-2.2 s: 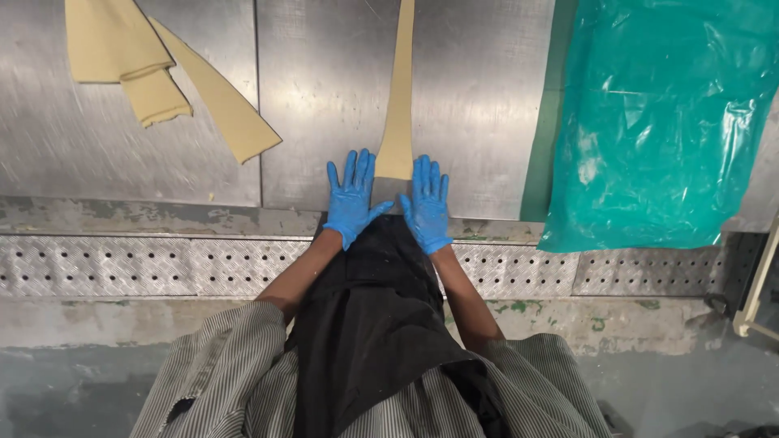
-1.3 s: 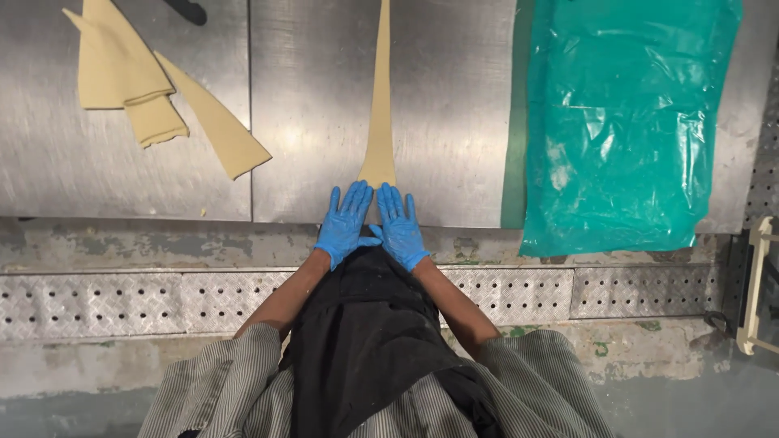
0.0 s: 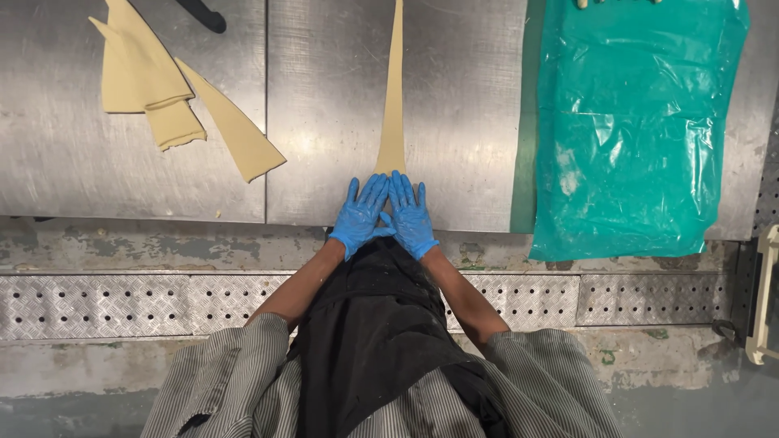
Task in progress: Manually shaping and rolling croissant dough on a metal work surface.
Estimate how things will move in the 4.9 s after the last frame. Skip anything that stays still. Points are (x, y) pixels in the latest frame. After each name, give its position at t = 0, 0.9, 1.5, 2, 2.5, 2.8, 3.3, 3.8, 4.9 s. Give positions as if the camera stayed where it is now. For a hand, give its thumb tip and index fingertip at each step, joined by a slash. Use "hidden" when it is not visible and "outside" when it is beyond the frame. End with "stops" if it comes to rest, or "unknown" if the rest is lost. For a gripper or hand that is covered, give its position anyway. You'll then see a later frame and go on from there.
dough triangle / croissant: (393, 122) (393, 118) (391, 123) (389, 140) (393, 146) stops
left hand: (394, 232)/(386, 184) (398, 229)/(389, 180) (396, 227)/(387, 179) (382, 201)/(388, 175) (386, 199)/(392, 181) (385, 187)/(382, 170) (379, 199)/(383, 181) (381, 197)/(385, 182) (385, 193)/(386, 175)
right hand: (382, 213)/(390, 180) (384, 210)/(393, 176) (385, 208)/(392, 175) (394, 196)/(390, 184) (396, 195)/(394, 183) (394, 196)/(390, 182) (391, 195)/(385, 182) (391, 198)/(387, 180) (391, 191)/(387, 176)

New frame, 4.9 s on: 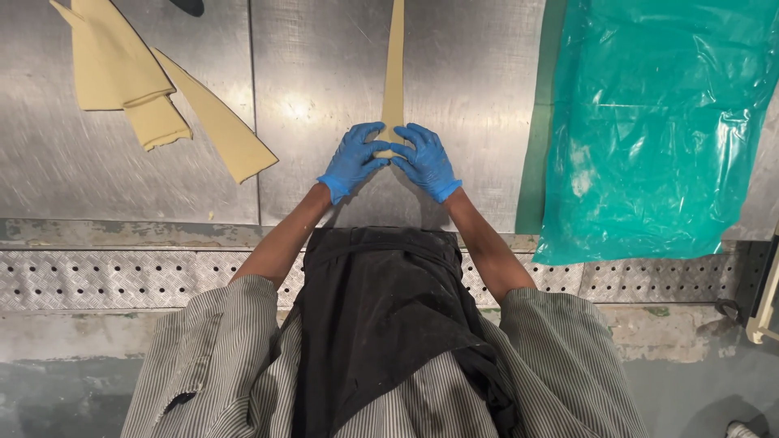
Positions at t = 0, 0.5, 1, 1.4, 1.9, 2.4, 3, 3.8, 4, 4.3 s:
dough triangle / croissant: (393, 116) (392, 118) (394, 120) (416, 134) (439, 184) (464, 209) (478, 224) (482, 222) stops
left hand: (388, 164)/(389, 144) (388, 160)/(389, 140) (394, 153)/(413, 123) (409, 137)/(412, 119) (432, 199)/(442, 165) (452, 217)/(462, 182) (465, 233)/(477, 201) stops
right hand: (394, 162)/(390, 145) (394, 159)/(390, 141) (400, 155)/(417, 126) (410, 154)/(442, 80) (444, 204)/(446, 127) (470, 237)/(484, 144) (484, 251)/(499, 158) (487, 249)/(504, 156) (490, 250)/(510, 155) (492, 250)/(513, 156)

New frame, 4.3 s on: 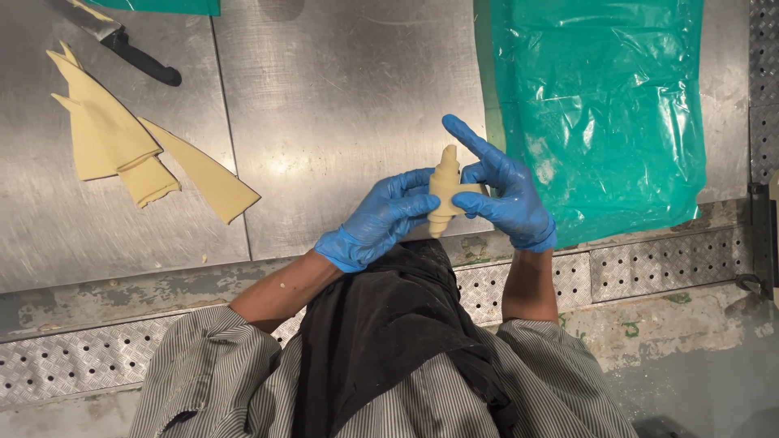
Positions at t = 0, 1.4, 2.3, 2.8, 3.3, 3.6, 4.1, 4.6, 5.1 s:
right hand: (452, 206)/(455, 124) (452, 203)/(453, 126) (455, 204)/(458, 128) (456, 200)/(463, 128) (457, 197)/(469, 127) (457, 199)/(470, 126) (458, 198)/(474, 127) (466, 192)/(484, 121) (458, 186)/(480, 116)

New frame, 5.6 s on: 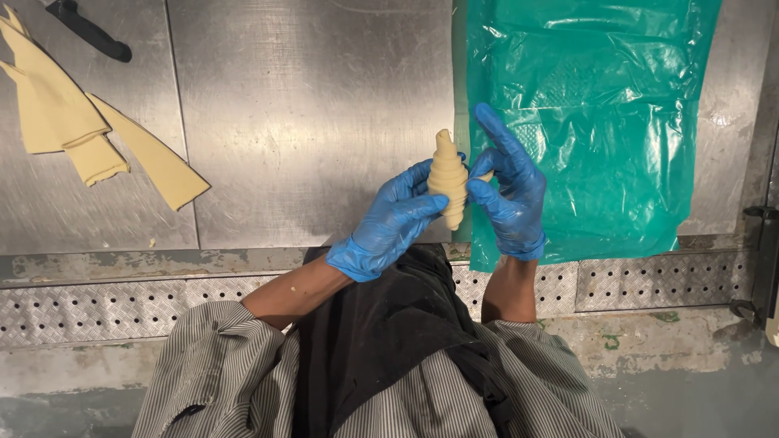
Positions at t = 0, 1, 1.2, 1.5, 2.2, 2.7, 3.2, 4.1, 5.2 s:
dough triangle / croissant: (448, 179) (528, 160) (560, 125) (598, 50) outside outside stops
dough triangle: (159, 164) (159, 164) (159, 164) (159, 164) (159, 164) (159, 164) (231, 168) (292, 175) (333, 177)
dough triangle: hidden hidden hidden hidden hidden hidden hidden (334, 171) outside
left hand: (439, 198)/(447, 164) (503, 164)/(523, 134) (545, 111)/(564, 93) (555, 54)/(547, 39) (495, 35)/(485, 15) (315, 116)/(301, 100) (258, 194)/(235, 203) (304, 188)/(294, 163) (317, 175)/(324, 172)
right hand: (461, 188)/(488, 119) (554, 167)/(553, 114) (582, 136)/(561, 105) (606, 61)/(596, 55) outside outside (380, 176)/(377, 165) (312, 198)/(305, 166) (404, 127)/(396, 131)

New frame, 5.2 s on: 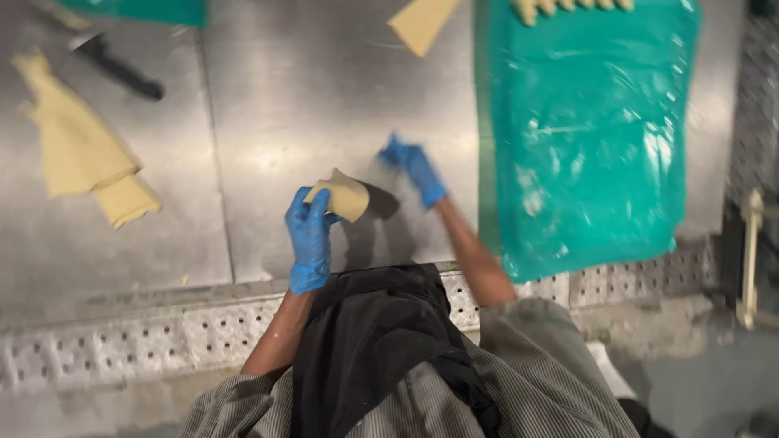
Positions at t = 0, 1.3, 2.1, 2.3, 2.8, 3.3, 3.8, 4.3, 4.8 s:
dough triangle: (342, 195) (341, 180) (342, 157) (343, 153) (348, 159) (356, 166) (347, 152) (344, 141) (343, 143)
left hand: (325, 193)/(330, 189) (379, 246)/(360, 210) (384, 243)/(365, 207) (386, 242)/(366, 206) (386, 247)/(369, 207) (365, 251)/(331, 203) (359, 259)/(335, 205) (355, 249)/(344, 190) (354, 251)/(345, 190)
right hand: (399, 139)/(389, 143) (337, 144)/(328, 150) (324, 59)/(311, 73) (325, 46)/(314, 61) (335, 37)/(327, 46) (373, 225)/(387, 194) (363, 236)/(373, 201) (349, 226)/(354, 189) (345, 227)/(349, 190)

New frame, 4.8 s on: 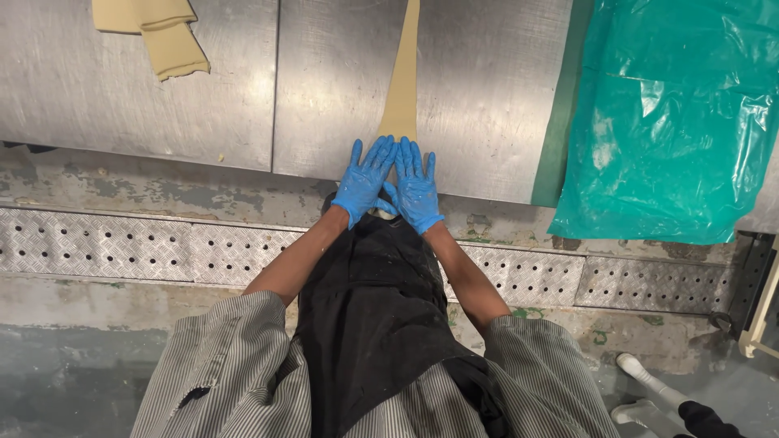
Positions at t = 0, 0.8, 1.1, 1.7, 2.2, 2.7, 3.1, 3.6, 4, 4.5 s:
dough triangle: (403, 91) (403, 93) (403, 91) (399, 90) (395, 104) stops
left hand: (388, 212)/(394, 145) (389, 208)/(397, 143) (394, 211)/(397, 140) (401, 210)/(396, 136) (391, 164)/(392, 136) (386, 157)/(388, 143) (387, 160)/(388, 144) (391, 155)/(389, 133) stops
right hand: (384, 185)/(398, 146) (390, 179)/(401, 142) (390, 176)/(401, 139) (391, 176)/(400, 138) (401, 157)/(399, 139) stops

